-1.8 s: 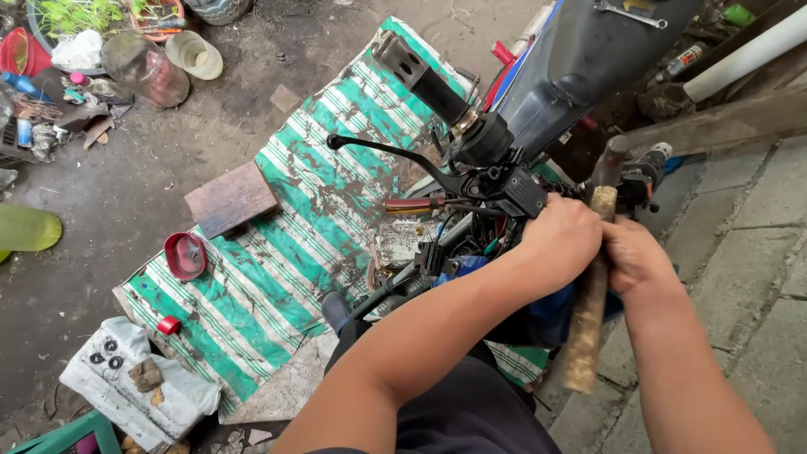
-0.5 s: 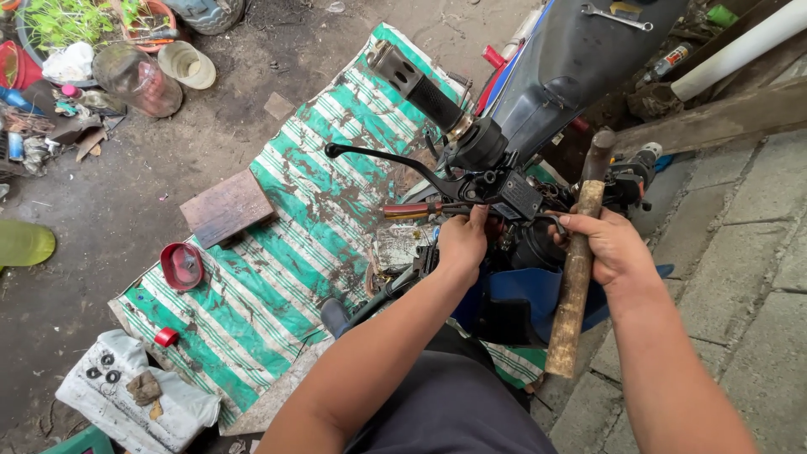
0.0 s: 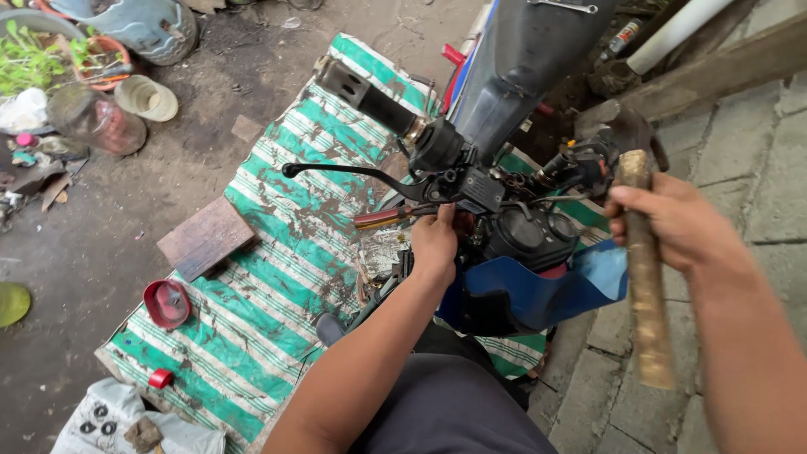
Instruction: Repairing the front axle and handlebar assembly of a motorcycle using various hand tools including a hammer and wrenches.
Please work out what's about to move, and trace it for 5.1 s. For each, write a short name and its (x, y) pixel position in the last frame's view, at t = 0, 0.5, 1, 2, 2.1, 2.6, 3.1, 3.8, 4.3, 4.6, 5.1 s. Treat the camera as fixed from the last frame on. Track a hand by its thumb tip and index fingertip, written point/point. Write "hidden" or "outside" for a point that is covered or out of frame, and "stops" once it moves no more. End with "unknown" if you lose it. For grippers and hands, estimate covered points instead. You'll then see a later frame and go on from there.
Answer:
claw hammer with wooden handle: (641, 240) (654, 291) (644, 288) (633, 296) (635, 300) (654, 308) (677, 313) (653, 319) (694, 318) (653, 325) (662, 320)
right hand: (613, 194)/(615, 193) (606, 244)/(594, 229) (598, 247)/(587, 233) (583, 262)/(587, 228) (593, 255)/(585, 233) (609, 261)/(607, 238) (630, 256)/(622, 252) (604, 271)/(604, 243) (646, 260)/(636, 252) (604, 271)/(596, 247) (612, 269)/(610, 251)

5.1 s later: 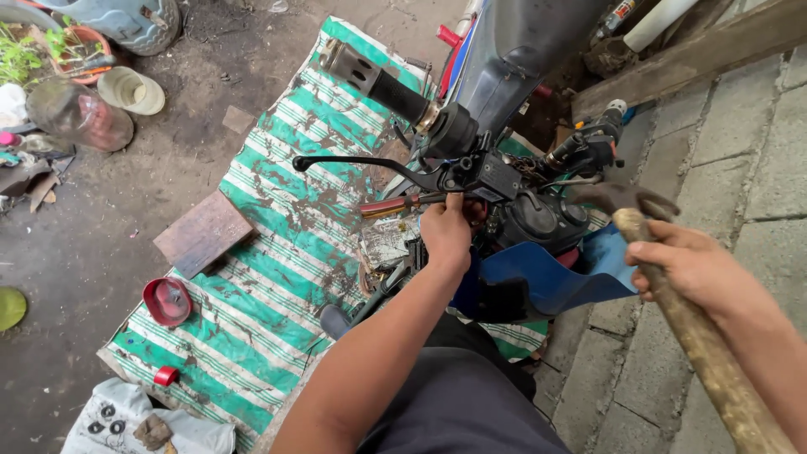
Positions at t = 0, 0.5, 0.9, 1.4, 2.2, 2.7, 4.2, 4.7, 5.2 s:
claw hammer with wooden handle: (678, 303) (722, 283) (713, 292) (748, 331) outside (484, 446) hidden (293, 217) (446, 48)
thin dark metal rod: hidden hidden hidden (313, 237) (197, 444) outside hidden hidden outside
left hand: (457, 193)/(475, 213) (455, 191)/(469, 213) (442, 187)/(461, 205) (298, 236)/(314, 241) (207, 442)/(212, 453) outside unknown
right hand: (628, 254)/(624, 235) (678, 237)/(669, 229) (672, 242)/(664, 220) (720, 319)/(720, 334) (516, 451)/(525, 448) (469, 427)/(474, 431) unknown

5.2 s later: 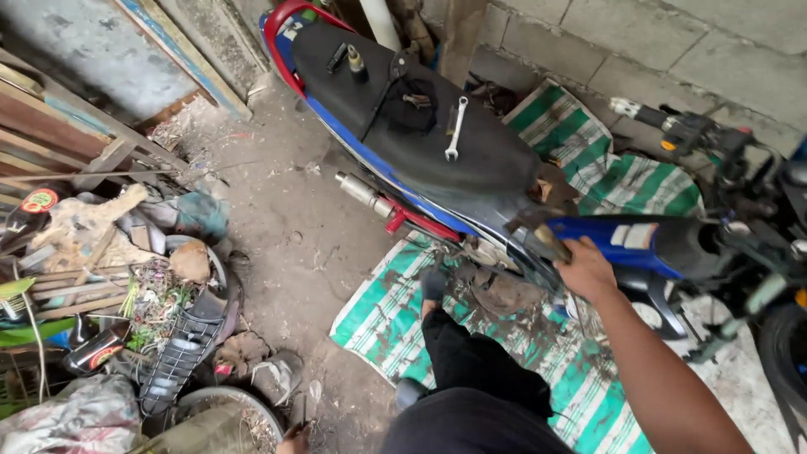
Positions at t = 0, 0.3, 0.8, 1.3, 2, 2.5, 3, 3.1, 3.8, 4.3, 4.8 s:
claw hammer with wooden handle: (557, 250) (536, 177) (500, 163) (484, 138) (481, 129) stops
thin dark metal rod: (304, 416) (293, 363) (276, 278) (307, 124) (329, 43) (319, 37) stops
left hand: (315, 411)/(310, 409) (296, 363)/(290, 367) (277, 288)/(279, 296) (302, 138)/(304, 139) (323, 59)/(325, 49) (311, 66)/(309, 57) (352, 120)/(353, 116) (336, 99)/(336, 97) (369, 113)/(373, 109) (428, 121)/(428, 108) (419, 114)/(423, 109)
right hand: (555, 262)/(560, 247) (521, 179)/(524, 164) (486, 164)/(487, 147) (464, 150)/(481, 116) (463, 264)/(476, 264) (457, 262)/(472, 268) (449, 310)/(454, 304) (450, 322)/(450, 320) (445, 262)/(454, 270) (439, 292)/(443, 300) (429, 321)/(429, 329)

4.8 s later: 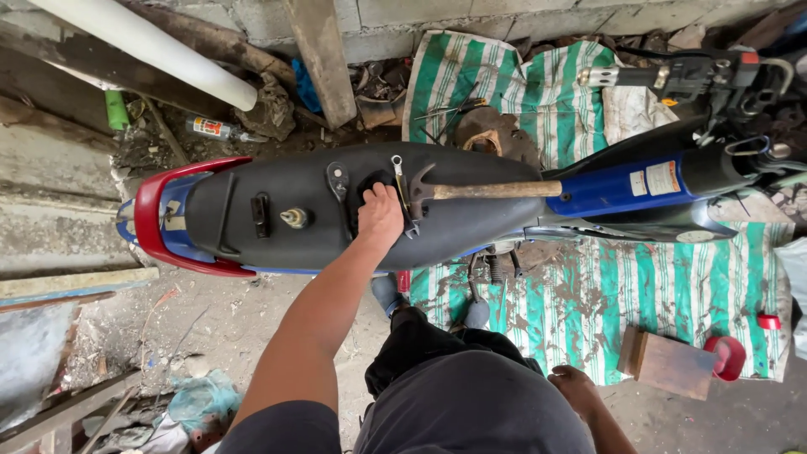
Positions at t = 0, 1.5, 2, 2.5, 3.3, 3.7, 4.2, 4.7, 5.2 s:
handful of dark bolts: hidden (355, 206) (353, 222) (452, 286) (650, 303) (685, 260) (746, 276) (704, 273) (689, 266)
single dark bolt: hidden hidden hidden hidden hidden hidden (806, 260) (744, 252) (705, 263)
left hand: (389, 205)/(386, 194) (363, 212)/(355, 206) (369, 231)/(343, 225) (478, 288)/(456, 284) (655, 280)/(668, 297) (703, 246)/(727, 254) (771, 282)/(777, 290) (728, 263)/(735, 275) (717, 242)/(725, 252)
right hand: (543, 382)/(542, 382) (515, 339)/(518, 332) (520, 348)/(522, 341) (601, 378)/(593, 371) (673, 324)/(678, 320) (738, 294)/(742, 285) outside (762, 261)/(760, 248) (721, 267)/(719, 261)

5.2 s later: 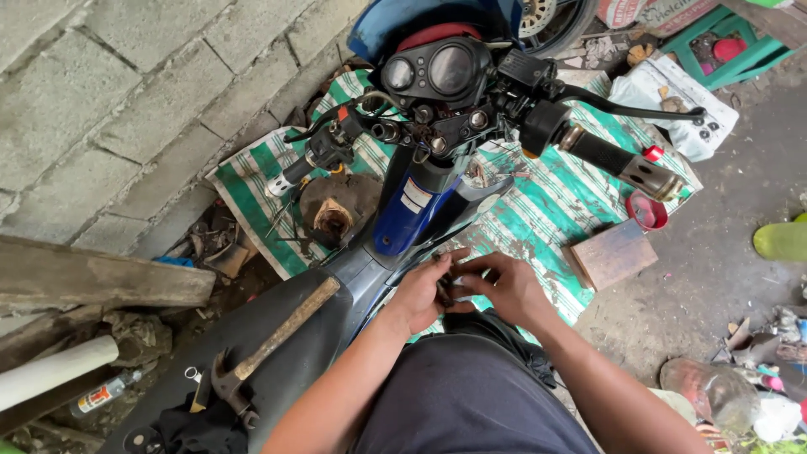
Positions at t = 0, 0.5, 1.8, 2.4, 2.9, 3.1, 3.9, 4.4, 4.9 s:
handful of dark bolts: (445, 290) (406, 311) (395, 312) (404, 274) (411, 266) (411, 267) (423, 287) (418, 296) (416, 300)
single dark bolt: (454, 277) (500, 150) (500, 152) (429, 226) (441, 222) (447, 220) (468, 212) (487, 169) (495, 146)
left hand: (448, 254)/(467, 250) (407, 279)/(429, 275) (395, 287)/(409, 281) (395, 249)/(412, 234) (396, 245)/(421, 228) (397, 245)/(425, 227) (418, 262)/(438, 255) (418, 271)/(433, 268) (414, 274)/(429, 271)
right hand: (465, 274)/(466, 264) (500, 152)/(499, 152) (505, 150)/(491, 152) (437, 228)/(437, 224) (428, 275)/(426, 259) (428, 279)/(427, 262) (479, 209)/(477, 206) (488, 176)/(489, 165) (499, 149)/(502, 140)

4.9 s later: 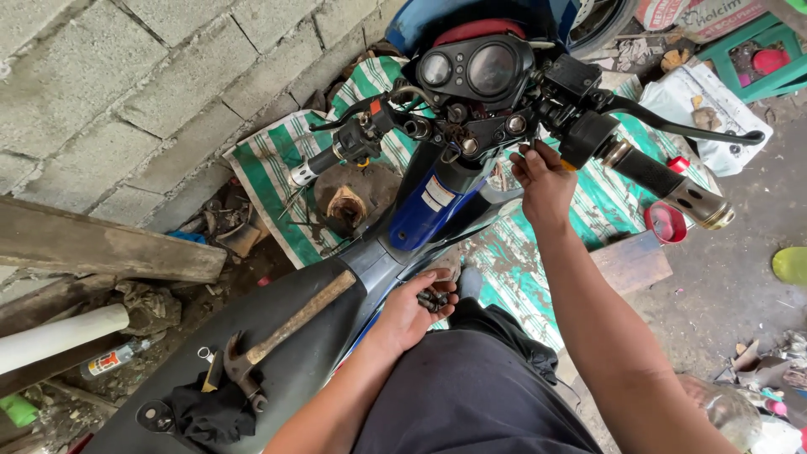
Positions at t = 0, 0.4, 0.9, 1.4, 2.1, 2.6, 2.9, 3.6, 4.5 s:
handful of dark bolts: (432, 300) (431, 299) (423, 296) (425, 295) (431, 293) (446, 308) (496, 282) hidden hidden
left hand: (433, 273)/(447, 271) (432, 273)/(445, 271) (423, 269)/(436, 267) (425, 270)/(437, 269) (426, 269)/(441, 262) (451, 287)/(462, 270) (499, 267)/(519, 248) (572, 211)/(581, 214) (556, 240)/(553, 226)
right hand: (530, 152)/(534, 142) (536, 140)/(538, 142) (532, 149)/(535, 148) (537, 144)/(527, 148) (519, 163)/(504, 172) (454, 310)/(457, 285) (517, 284)/(514, 268) (555, 148)/(550, 144) (536, 137)/(539, 139)

